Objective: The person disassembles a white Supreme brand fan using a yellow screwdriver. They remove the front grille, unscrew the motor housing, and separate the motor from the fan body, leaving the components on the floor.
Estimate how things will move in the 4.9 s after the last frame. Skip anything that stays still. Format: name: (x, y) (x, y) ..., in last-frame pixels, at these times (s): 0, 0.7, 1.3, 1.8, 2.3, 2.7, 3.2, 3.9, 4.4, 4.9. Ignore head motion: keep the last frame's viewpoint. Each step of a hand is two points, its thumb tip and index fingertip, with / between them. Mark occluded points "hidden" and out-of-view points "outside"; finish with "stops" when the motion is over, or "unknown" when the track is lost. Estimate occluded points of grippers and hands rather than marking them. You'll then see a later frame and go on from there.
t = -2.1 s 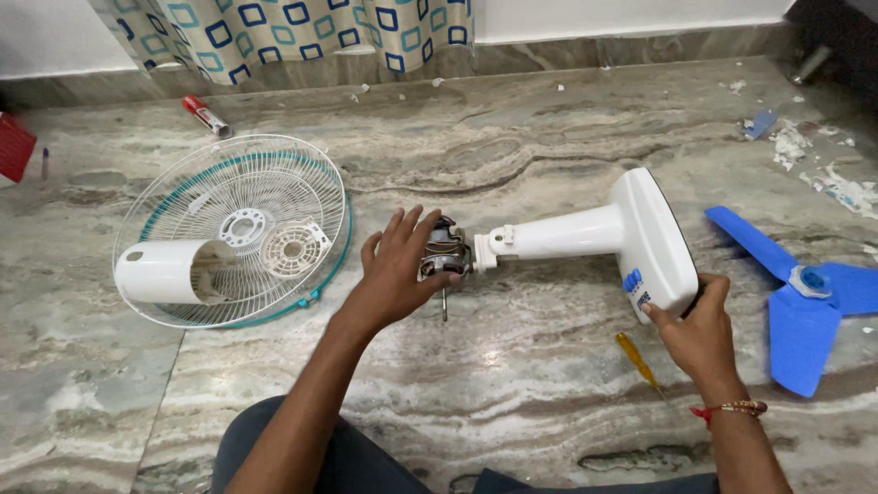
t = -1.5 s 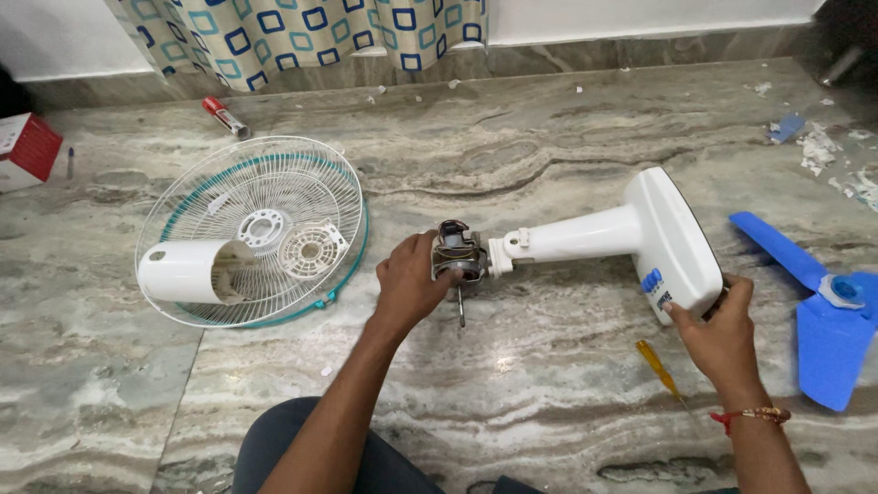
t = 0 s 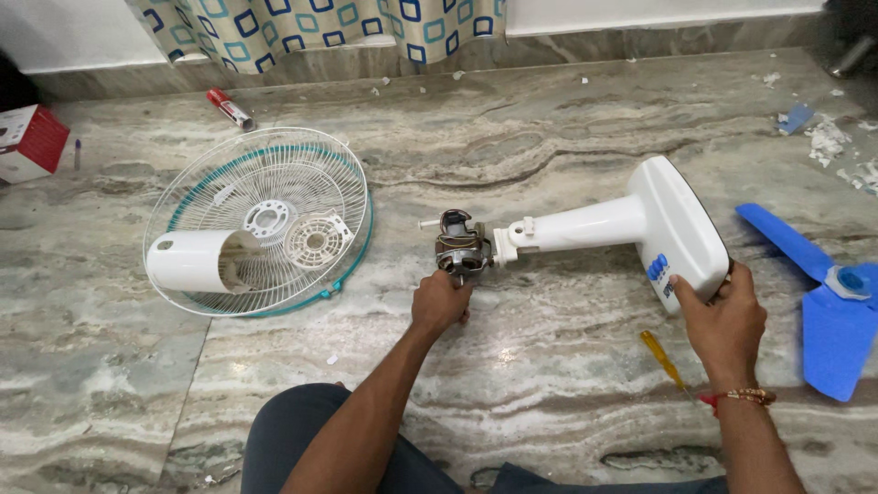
white fan stand with base: (642, 225) (666, 227) (654, 226) (667, 223) (671, 218) (675, 218) (673, 215) (639, 229) (659, 225) (667, 222)
metal fan motor: (461, 247) (446, 240) (439, 240) (437, 240) (438, 240) (442, 241) (446, 243) (443, 240) stops
left hand: (471, 285)/(465, 307) (450, 280)/(442, 286) (449, 277)/(439, 287) (444, 278)/(432, 285) (442, 278)/(435, 289) (442, 277)/(432, 287) (441, 275)/(437, 288) (439, 274)/(435, 287) (442, 283)/(432, 283) (474, 252)/(460, 252)
right hand: (674, 280)/(715, 266) (695, 283)/(737, 276) (687, 283)/(730, 270) (698, 280)/(738, 270) (704, 278)/(742, 262) (707, 278)/(747, 262) (702, 273)/(741, 265) (678, 283)/(718, 267) (699, 285)/(740, 269) (700, 279)/(738, 271)

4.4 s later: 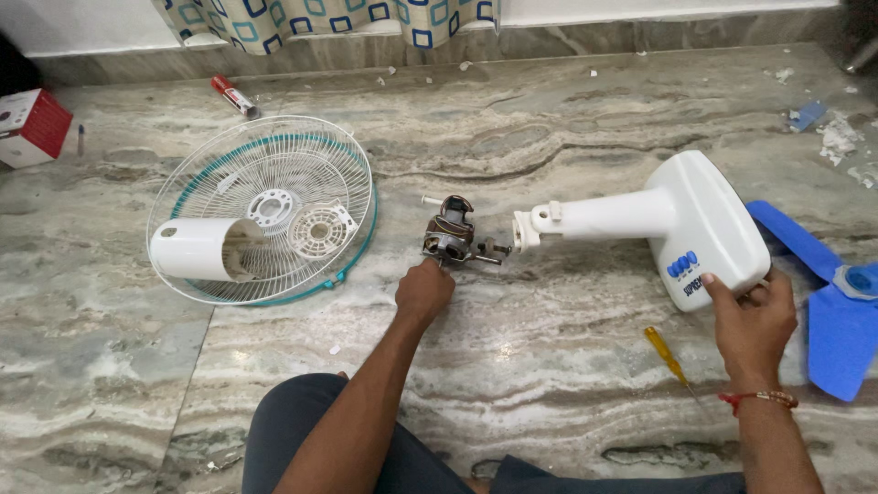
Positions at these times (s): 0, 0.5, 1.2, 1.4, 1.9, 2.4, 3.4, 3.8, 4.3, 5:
white fan stand with base: (668, 220) (676, 217) (670, 207) (656, 207) (618, 220) (605, 225) (665, 213) (657, 205) (654, 211) (635, 224)
left hand: (446, 275)/(436, 276) (480, 245)/(465, 244) (510, 230)/(508, 207) (516, 222)/(501, 191) (519, 215)/(497, 169) (513, 219)/(492, 169) (513, 263)/(491, 194) (500, 257)/(495, 248) (467, 240)/(451, 253) (445, 265)/(424, 265)
right hand: (708, 281)/(751, 266) (709, 275)/(748, 267) (714, 276)/(738, 266) (700, 276)/(720, 266) (675, 277)/(681, 269) (664, 278)/(665, 271) (705, 272)/(732, 266) (689, 267)/(729, 259) (678, 273)/(724, 265) (661, 289)/(706, 277)

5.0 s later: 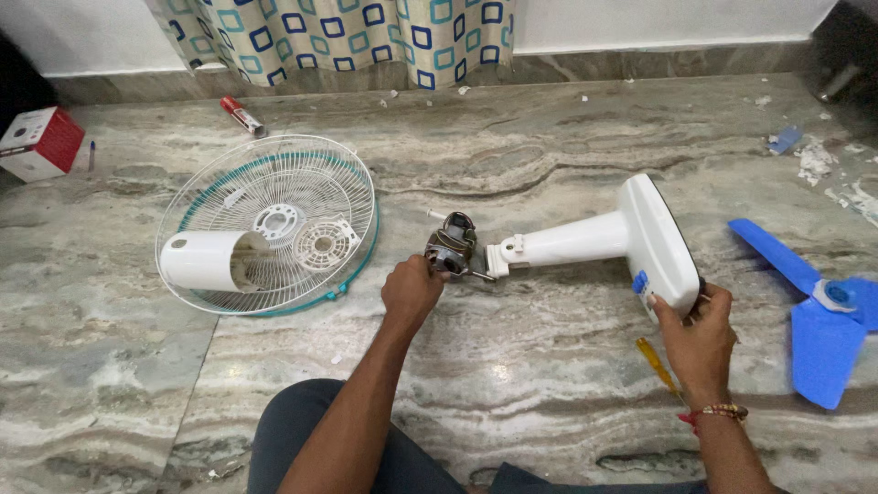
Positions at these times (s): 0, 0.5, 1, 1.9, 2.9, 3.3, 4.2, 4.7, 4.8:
metal fan motor: (451, 246) (452, 245) (438, 231) (427, 211) stops
yellow screwdriver: (657, 366) (657, 366) (657, 366) (657, 366) (657, 366) (657, 366) (645, 356) (639, 351) (631, 352)
left hand: (449, 276)/(428, 276) (436, 289)/(421, 292) (429, 272)/(416, 281) (426, 253)/(409, 269) (441, 262)/(421, 286) (458, 260)/(448, 260) (486, 258)/(483, 277) (480, 269)/(473, 271) (462, 263)/(452, 263)
right hand: (654, 300)/(696, 288) (661, 304)/(700, 306) (663, 304)/(702, 306) (660, 300)/(701, 306) (676, 308)/(711, 302) (693, 311)/(695, 307) (628, 338)/(641, 333) (649, 364)/(655, 351) (639, 359)/(644, 352)

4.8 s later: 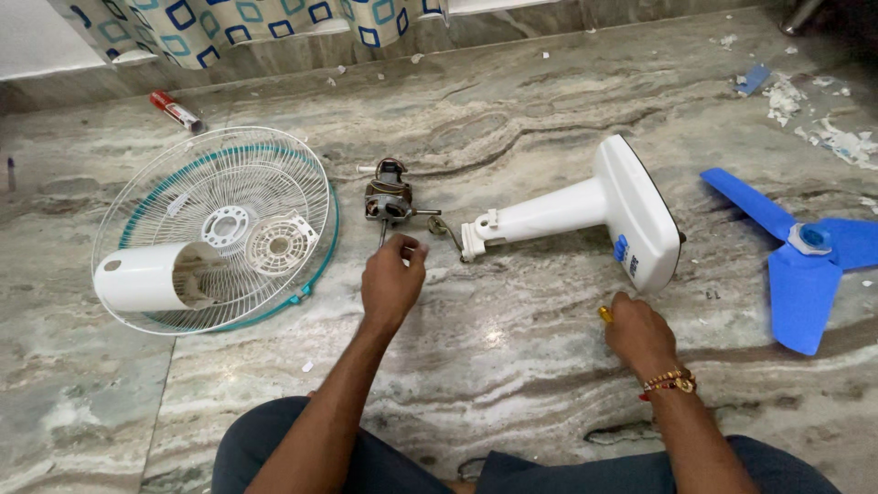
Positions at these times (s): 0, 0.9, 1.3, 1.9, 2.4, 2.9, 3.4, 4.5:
white fan stand with base: (606, 206) (606, 206) (606, 206) (606, 206) (603, 203) (627, 212) (599, 241) (566, 254)
yellow screwdriver: (606, 316) (564, 310) (576, 312) (695, 279) (656, 272) (654, 284) (599, 320) (692, 288)
left hand: (423, 247)/(413, 248) (386, 233)/(384, 240) (397, 234)/(381, 242) (404, 238)/(402, 256) (436, 277)/(439, 277) (451, 281)/(441, 280) (455, 287)/(441, 283) (466, 266)/(444, 282)
right hand: (616, 321)/(620, 313) (566, 320)/(566, 314) (573, 319)/(569, 309) (654, 264)/(696, 240) (623, 262)/(656, 245) (625, 269)/(664, 257) (563, 314)/(620, 304) (662, 271)/(668, 274)

